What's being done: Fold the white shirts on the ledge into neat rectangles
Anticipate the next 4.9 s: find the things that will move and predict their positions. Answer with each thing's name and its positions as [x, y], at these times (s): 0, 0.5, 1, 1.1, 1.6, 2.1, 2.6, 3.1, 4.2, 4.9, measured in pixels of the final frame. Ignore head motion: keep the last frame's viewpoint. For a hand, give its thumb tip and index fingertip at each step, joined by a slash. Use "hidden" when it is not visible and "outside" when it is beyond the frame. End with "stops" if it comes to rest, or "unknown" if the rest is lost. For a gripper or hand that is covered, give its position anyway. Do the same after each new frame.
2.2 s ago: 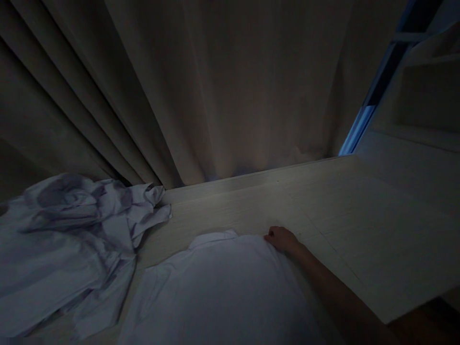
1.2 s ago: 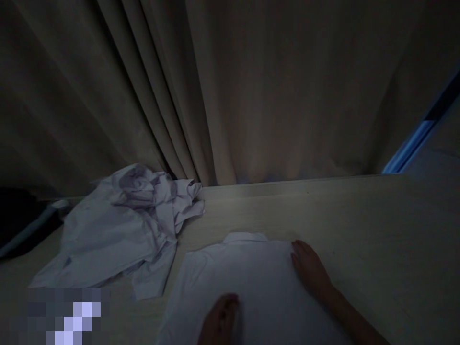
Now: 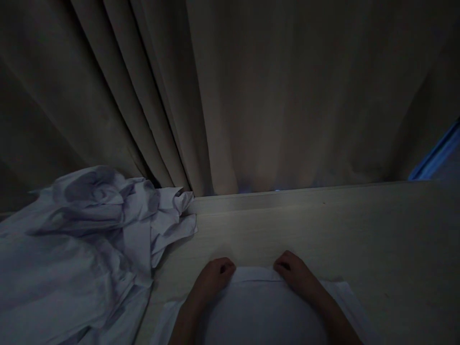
flat white collared shirt: [259, 321] [258, 327] [258, 330] [258, 332] [259, 331] [260, 332] [261, 333] [262, 331] [260, 336] [258, 339]
left hand: [235, 268]/[236, 273] [228, 266]/[229, 274] [227, 270]/[220, 287] [227, 273]/[224, 283] [227, 267]/[224, 276] [230, 264]/[228, 273] [234, 261]/[229, 270] [232, 260]/[230, 269] [234, 268]/[234, 275] [228, 269]/[229, 273]
right hand: [276, 265]/[275, 269] [275, 258]/[277, 266] [277, 262]/[284, 273] [278, 261]/[283, 271] [279, 257]/[283, 265] [277, 260]/[283, 270] [279, 257]/[282, 264] [282, 253]/[284, 261] [274, 261]/[275, 266] [271, 263]/[271, 268]

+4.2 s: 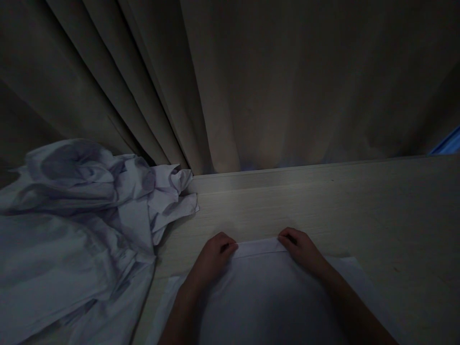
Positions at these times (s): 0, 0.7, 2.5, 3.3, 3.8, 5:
flat white collared shirt: [264, 305] [262, 307] outside stops
left hand: [237, 245]/[237, 251] [231, 245]/[232, 249] outside outside outside outside
right hand: [279, 237]/[280, 242] [276, 239]/[275, 244] outside outside outside outside

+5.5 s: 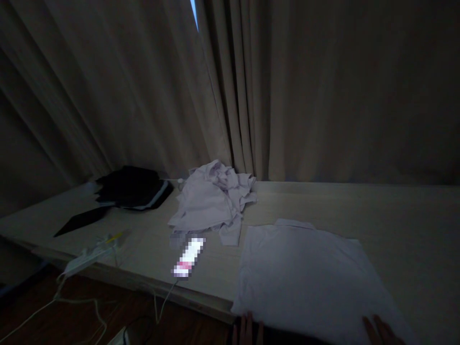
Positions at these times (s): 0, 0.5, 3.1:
flat white collared shirt: [309, 280] [309, 280] [309, 290]

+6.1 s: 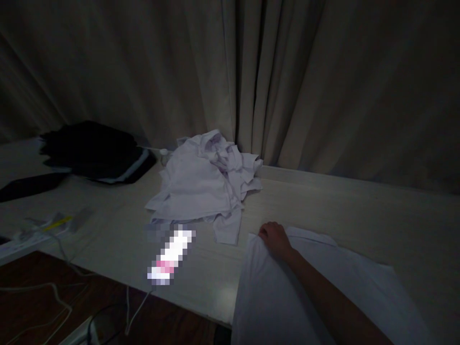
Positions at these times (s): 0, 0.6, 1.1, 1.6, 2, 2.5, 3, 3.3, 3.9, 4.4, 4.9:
flat white collared shirt: [320, 297] [317, 288] [317, 288] [318, 286] [318, 285] [309, 273] [312, 276] [310, 273] stops
right hand: [261, 233]/[262, 234] [285, 251]/[285, 242] [285, 252]/[285, 244] [278, 264]/[275, 246] [313, 255]/[309, 243] [354, 253]/[353, 251] [360, 257]/[358, 259] [359, 254]/[354, 256] [357, 251]/[353, 253] [358, 254]/[352, 255] [356, 254]/[349, 251]

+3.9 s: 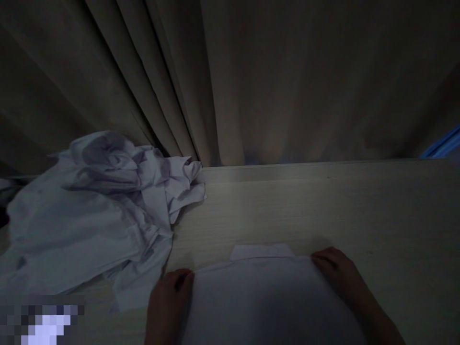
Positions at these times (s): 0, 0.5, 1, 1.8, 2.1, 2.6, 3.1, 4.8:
flat white collared shirt: [266, 307] [267, 307] [267, 308] [268, 310] [269, 311] [269, 313] [267, 310] outside
left hand: [192, 274]/[191, 274] [194, 274]/[195, 274] [194, 274]/[194, 274] [195, 273]/[196, 273] [196, 273]/[196, 273] [194, 272]/[194, 272] [194, 277]/[195, 271] outside
right hand: [316, 259]/[313, 260] [318, 261]/[313, 261] [315, 263]/[309, 258] [321, 260]/[315, 256] [319, 264]/[314, 264] [321, 261]/[320, 263] [319, 263]/[318, 253] outside/[338, 336]

